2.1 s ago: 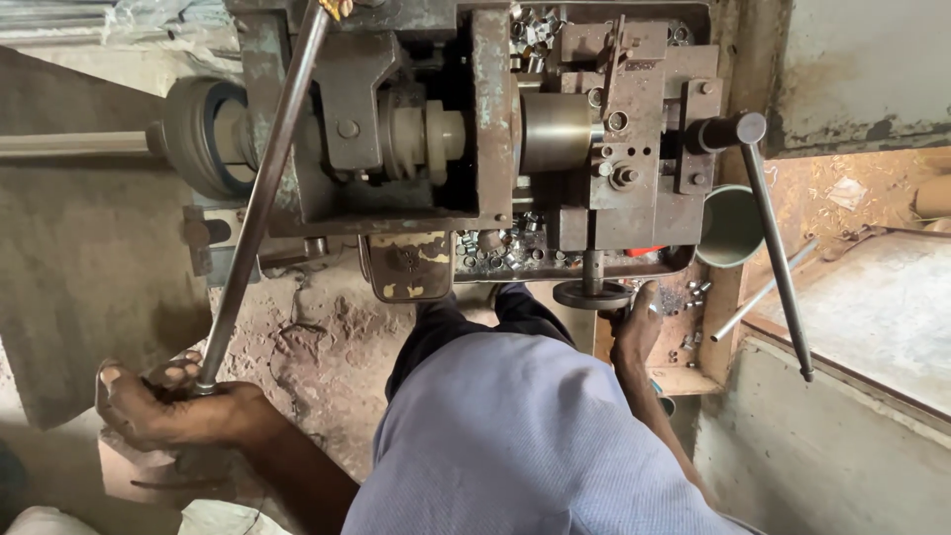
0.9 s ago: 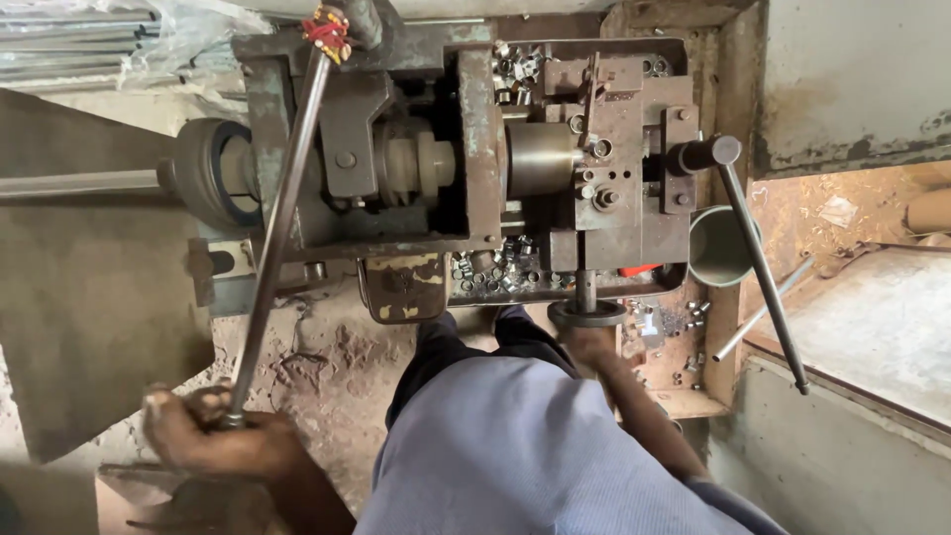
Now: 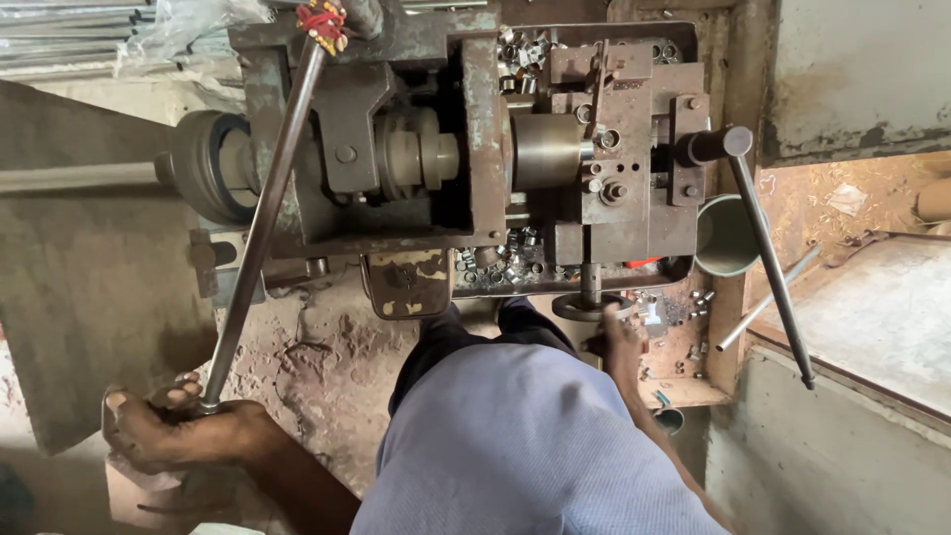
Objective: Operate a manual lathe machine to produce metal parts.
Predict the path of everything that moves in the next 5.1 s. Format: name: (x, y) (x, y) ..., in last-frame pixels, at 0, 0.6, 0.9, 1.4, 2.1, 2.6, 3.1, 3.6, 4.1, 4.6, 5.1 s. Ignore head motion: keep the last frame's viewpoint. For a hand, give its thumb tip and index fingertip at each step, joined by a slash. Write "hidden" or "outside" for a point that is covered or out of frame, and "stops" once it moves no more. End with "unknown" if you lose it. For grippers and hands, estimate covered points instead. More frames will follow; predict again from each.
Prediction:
left hand: (149, 398)/(123, 397) (156, 389)/(115, 401) (163, 394)/(128, 406) (178, 399)/(147, 404) (113, 416)/(106, 415) (148, 396)/(114, 405) (150, 402)/(119, 405) (163, 399)/(129, 406) (122, 414)/(120, 395) (153, 380)/(104, 402) (142, 407)/(112, 407)
right hand: (608, 311)/(593, 327) (654, 295)/(618, 321) (562, 314)/(575, 306) (562, 325)/(552, 328) (576, 313)/(573, 310) (649, 298)/(613, 317) (637, 298)/(606, 317) (609, 330)/(590, 336) (551, 332)/(534, 319) (579, 315)/(569, 324) (648, 293)/(612, 312)

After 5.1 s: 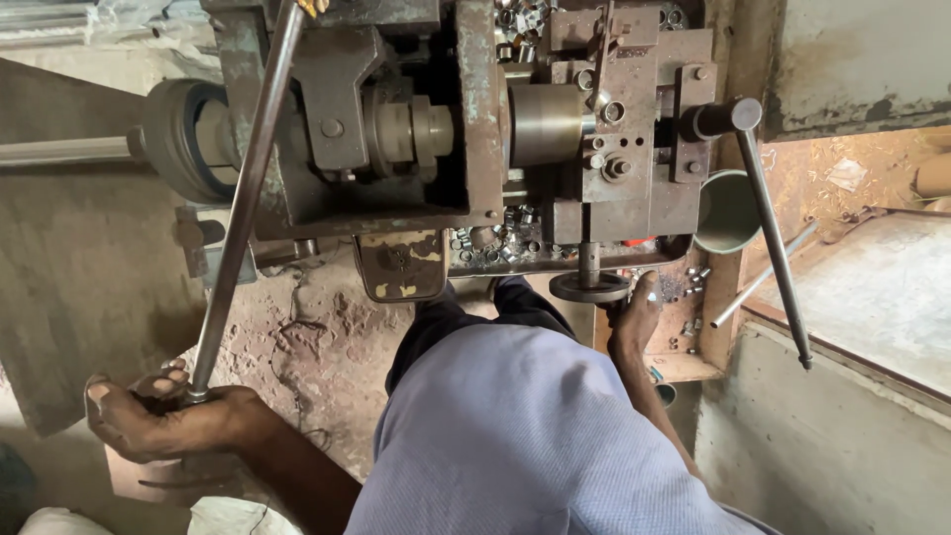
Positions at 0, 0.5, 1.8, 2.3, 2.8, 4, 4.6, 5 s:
left hand: (133, 384)/(102, 384) (151, 356)/(110, 377) (104, 395)/(92, 388) (133, 376)/(102, 387) (124, 406)/(124, 391) (135, 373)/(86, 390) (128, 391)/(101, 386) (116, 400)/(103, 388)
right hand: (654, 274)/(617, 293) (562, 290)/(570, 294) (558, 302)/(557, 301) (657, 276)/(613, 292) (609, 285)/(593, 304) (596, 295)/(594, 288) (655, 280)/(613, 291) (662, 278)/(620, 296)

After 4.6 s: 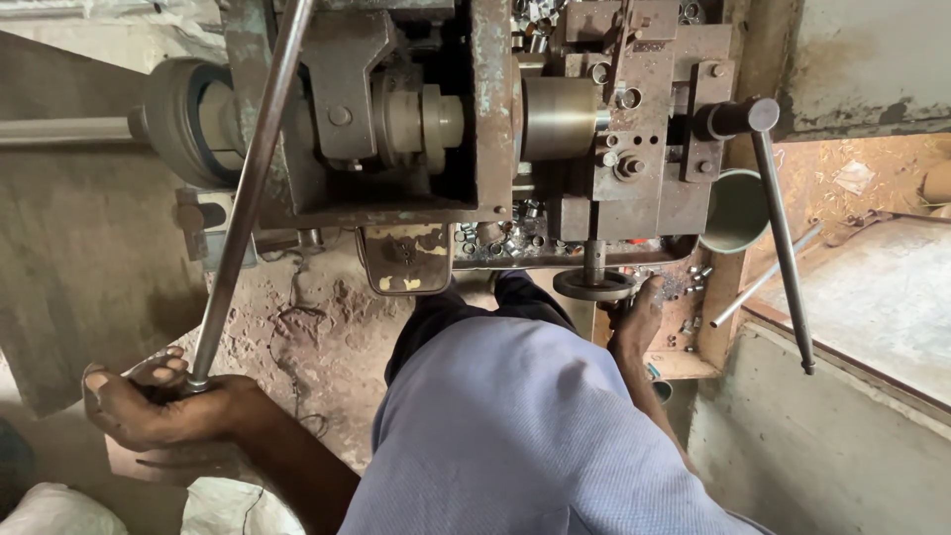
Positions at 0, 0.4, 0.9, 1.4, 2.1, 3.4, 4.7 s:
left hand: (125, 376)/(98, 371) (113, 385)/(100, 372) (147, 360)/(106, 368) (181, 374)/(147, 376) (122, 372)/(85, 375) (145, 364)/(107, 370) (93, 384)/(115, 366)
right hand: (658, 277)/(615, 287) (665, 276)/(621, 292) (575, 286)/(567, 283) (591, 292)/(569, 275) (579, 295)/(568, 301) (614, 289)/(606, 296) (626, 280)/(601, 300)

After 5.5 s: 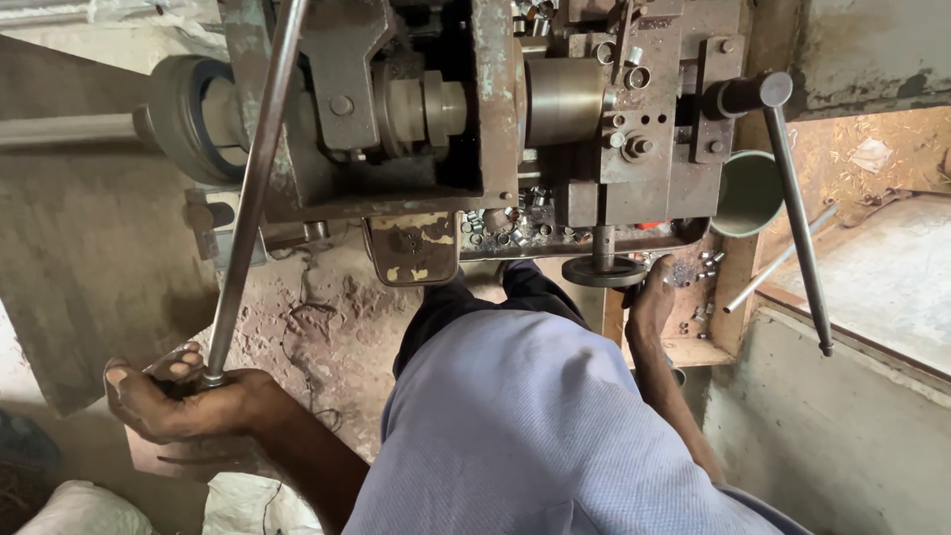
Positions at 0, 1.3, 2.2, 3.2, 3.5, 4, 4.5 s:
left hand: (156, 360)/(120, 371) (152, 374)/(112, 383) (122, 398)/(110, 376) (168, 376)/(131, 376) (167, 380)/(124, 386) (145, 377)/(106, 378) (112, 398)/(108, 392)
right hand: (670, 259)/(632, 291) (625, 292)/(619, 289) (676, 271)/(631, 291) (567, 303)/(576, 296) (574, 283)/(573, 283) (568, 295)/(569, 287) (673, 269)/(627, 293)

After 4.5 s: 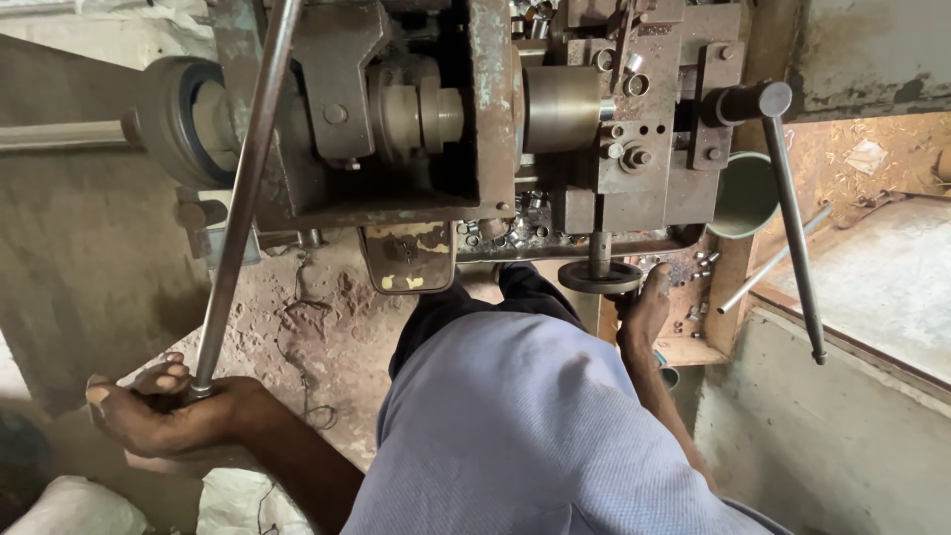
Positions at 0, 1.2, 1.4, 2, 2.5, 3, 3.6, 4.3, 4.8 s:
left hand: (100, 404)/(95, 399) (183, 380)/(146, 382) (170, 380)/(130, 384) (133, 383)/(98, 391) (126, 389)/(100, 383) (139, 385)/(117, 376) (171, 382)/(133, 384) (148, 385)/(110, 400) (143, 391)/(105, 395)
right hand: (666, 268)/(621, 292) (572, 294)/(571, 284) (581, 284)/(570, 268) (581, 292)/(573, 302) (668, 268)/(624, 287) (612, 277)/(599, 296) (566, 297)/(566, 292) (576, 286)/(571, 282) (668, 273)/(622, 290)

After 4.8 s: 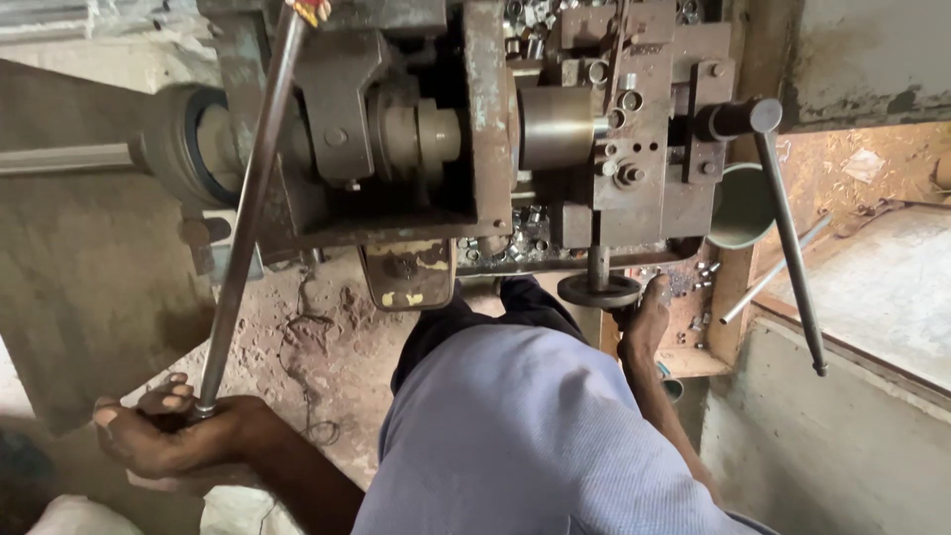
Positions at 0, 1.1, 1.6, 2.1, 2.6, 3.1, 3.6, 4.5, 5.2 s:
long steel lever: (250, 204) (253, 199) (246, 195) (255, 194) (255, 199) (260, 192) (274, 198) (254, 202) (254, 204)
left hand: (142, 401)/(104, 406) (172, 395)/(133, 404) (144, 397)/(95, 403) (155, 394)/(112, 403) (144, 395)/(111, 400) (159, 392)/(119, 396) (203, 397)/(161, 396) (109, 432)/(98, 422) (146, 404)/(114, 408)
right hand: (665, 277)/(621, 294) (555, 302)/(563, 294) (601, 306)/(592, 305) (646, 279)/(617, 295) (664, 271)/(627, 284) (574, 283)/(573, 282) (585, 289)/(570, 281) (649, 285)/(613, 292) (663, 274)/(623, 297)

